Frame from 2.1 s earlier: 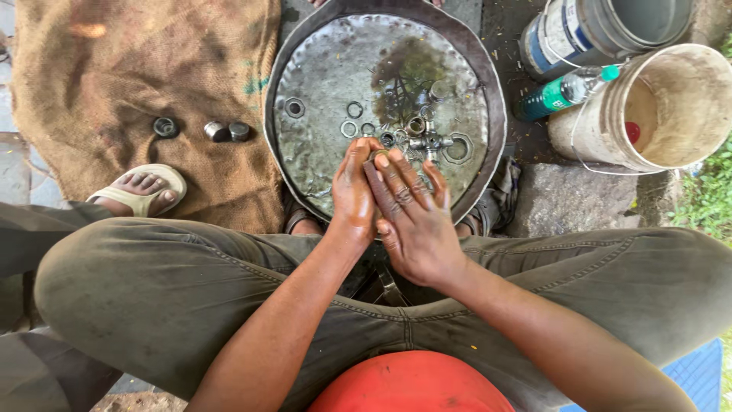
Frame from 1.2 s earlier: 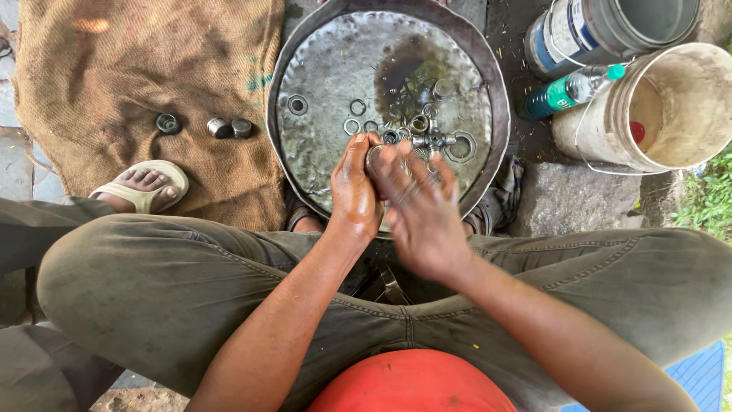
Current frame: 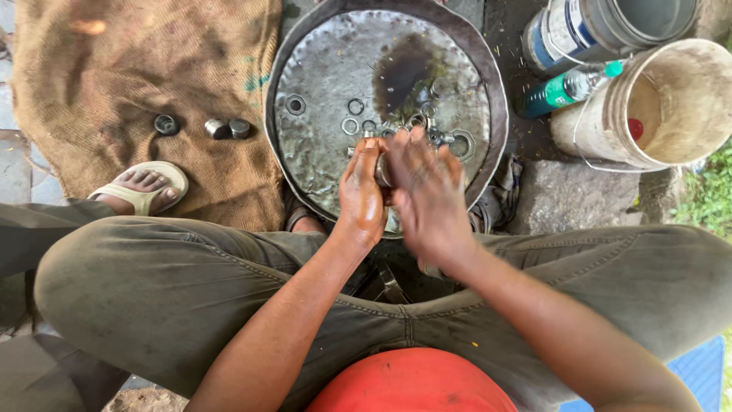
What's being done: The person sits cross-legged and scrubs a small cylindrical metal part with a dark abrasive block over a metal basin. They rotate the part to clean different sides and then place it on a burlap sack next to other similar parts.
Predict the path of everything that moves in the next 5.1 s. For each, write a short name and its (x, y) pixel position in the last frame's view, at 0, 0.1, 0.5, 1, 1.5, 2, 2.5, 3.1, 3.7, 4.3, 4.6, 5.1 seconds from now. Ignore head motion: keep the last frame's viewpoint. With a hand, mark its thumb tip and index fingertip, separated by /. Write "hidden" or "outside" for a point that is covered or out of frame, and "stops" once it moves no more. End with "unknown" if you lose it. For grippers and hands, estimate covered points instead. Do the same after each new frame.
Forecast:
dark brown abrasive piece: (396, 164) (399, 160) (384, 185) (388, 174) (394, 160) (399, 160) (386, 181) (395, 165) (401, 157) (398, 154) (395, 167) (401, 151)
right hand: (399, 192)/(397, 140) (397, 187)/(400, 134) (389, 213)/(381, 165) (391, 205)/(386, 158) (397, 189)/(394, 142) (401, 188)/(397, 138) (392, 209)/(385, 163) (400, 193)/(396, 143) (406, 184)/(400, 136) (399, 183)/(396, 135) (398, 193)/(391, 144) (403, 183)/(400, 135)

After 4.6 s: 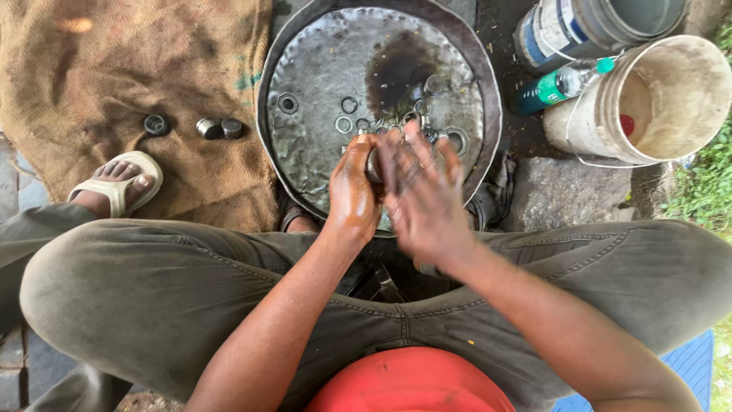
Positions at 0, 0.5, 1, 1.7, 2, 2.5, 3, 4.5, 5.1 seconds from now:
dark brown abrasive piece: (387, 166) (393, 150) (382, 163) (377, 175) (370, 185) (380, 165) (392, 153) (365, 189) (375, 178)
right hand: (391, 192)/(383, 143) (395, 182)/(392, 134) (389, 194)/(382, 146) (382, 205)/(374, 154) (375, 215)/(369, 167) (384, 196)/(375, 150) (395, 180)/(389, 136) (372, 223)/(365, 177) (380, 209)/(367, 164)

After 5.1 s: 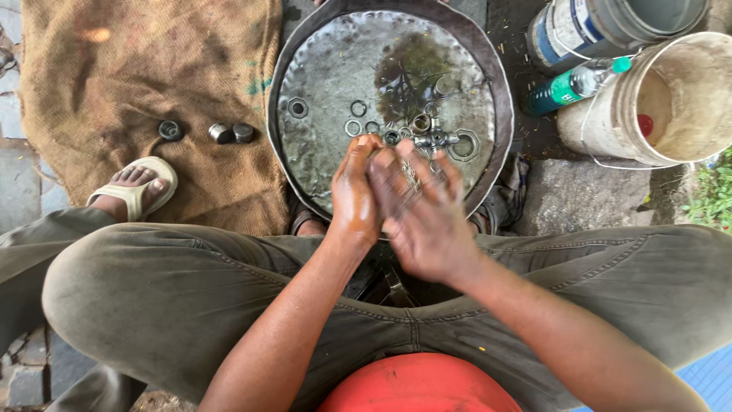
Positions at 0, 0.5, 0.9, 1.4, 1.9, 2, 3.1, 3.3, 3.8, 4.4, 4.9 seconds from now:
small cylindrical metal cup: (378, 160) (381, 159) (385, 168) (380, 171) (389, 170) (390, 170) (411, 191) (399, 174) (392, 177) (398, 177) (391, 177)
dark brown abrasive piece: (382, 185) (377, 194) (401, 159) (391, 176) (417, 153) (439, 137) (461, 147) (454, 153) (403, 166) (401, 184) (402, 170)
left hand: (364, 141)/(377, 149) (366, 142)/(379, 147) (368, 149)/(381, 157) (373, 144)/(389, 145) (370, 137)/(387, 147) (372, 137)/(389, 151) (415, 163)/(420, 175) (384, 144)/(400, 158) (379, 146)/(394, 155) stops
right hand: (387, 217)/(374, 171) (367, 260)/(378, 177) (382, 215)/(398, 149) (373, 231)/(390, 155) (417, 184)/(399, 146) (457, 153)/(426, 138) (458, 157)/(460, 138) (443, 170)/(445, 153) (408, 194)/(403, 174) (404, 214)/(403, 196) (419, 201)/(403, 183)

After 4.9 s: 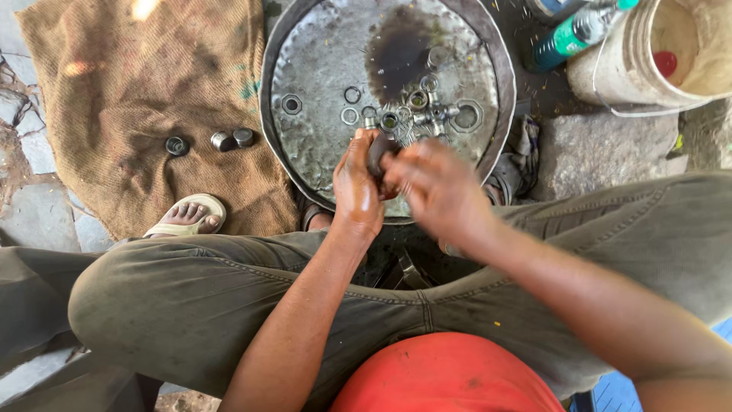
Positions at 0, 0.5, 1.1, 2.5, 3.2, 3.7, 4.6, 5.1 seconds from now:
dark brown abrasive piece: (384, 152) (391, 132) (384, 149) (397, 122) (398, 135) (392, 147) (392, 139) (376, 167)
left hand: (358, 131)/(381, 139) (365, 135)/(383, 142) (360, 138)/(380, 137) (357, 135)/(366, 133) (373, 149)/(383, 130) (370, 142)/(373, 129) stops
right hand: (407, 182)/(386, 166) (411, 159)/(392, 142) (402, 175)/(387, 163) (406, 151)/(403, 137) (409, 155)/(405, 141) (409, 171)/(397, 161) (403, 162)/(391, 150) (398, 197)/(378, 178)

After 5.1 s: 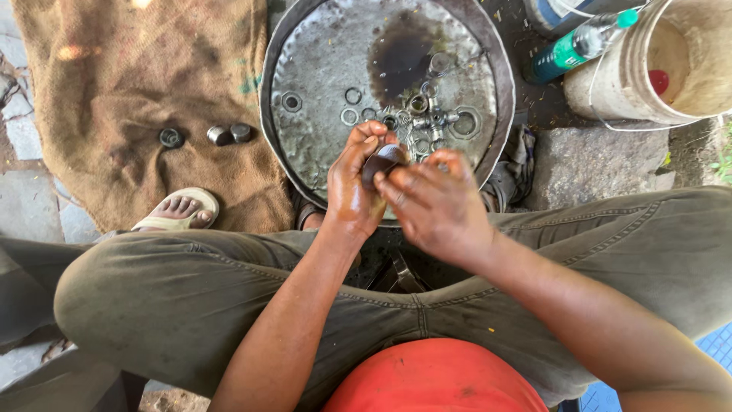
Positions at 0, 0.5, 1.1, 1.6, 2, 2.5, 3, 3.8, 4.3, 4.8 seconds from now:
dark brown abrasive piece: (379, 171) (389, 161) (380, 169) (391, 147) (387, 160) (380, 168) (380, 163) (394, 149) (401, 136) (395, 152)
left hand: (373, 140)/(378, 131) (373, 143)/(376, 133) (370, 141)/(372, 134) (370, 143)/(374, 137) (374, 145)/(377, 138) (359, 140)/(362, 136) (364, 145)/(364, 140) (371, 151)/(372, 139) stops
right hand: (399, 201)/(381, 182) (404, 185)/(389, 164) (389, 198)/(381, 183) (400, 172)/(390, 158) (393, 189)/(389, 173) (388, 195)/(381, 181) (387, 192)/(379, 176) (399, 175)/(390, 163) (406, 165)/(400, 150) (405, 178)/(392, 167)

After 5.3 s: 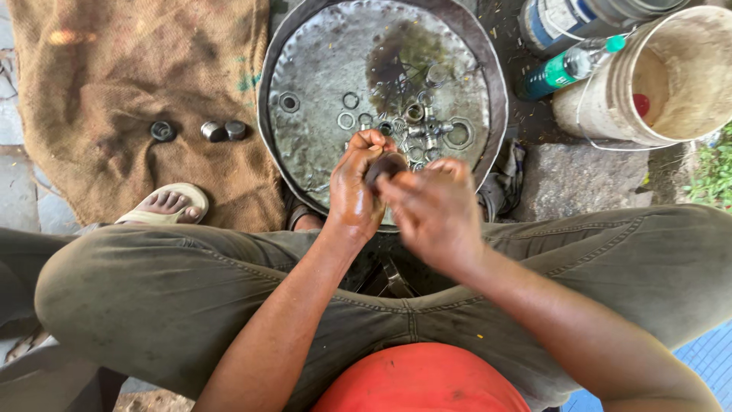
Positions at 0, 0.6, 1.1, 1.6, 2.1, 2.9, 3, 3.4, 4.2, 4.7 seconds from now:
dark brown abrasive piece: (387, 169) (393, 159) (388, 169) (387, 166) (397, 151) (401, 147) (380, 172) (400, 146) (397, 155) (390, 167)
right hand: (392, 201)/(383, 185) (404, 184)/(395, 172) (392, 197)/(387, 181) (393, 192)/(388, 180) (403, 179)/(393, 166) (399, 172)/(396, 156) (389, 201)/(383, 188) (401, 168)/(397, 154) (402, 178)/(393, 171) (397, 190)/(391, 176)

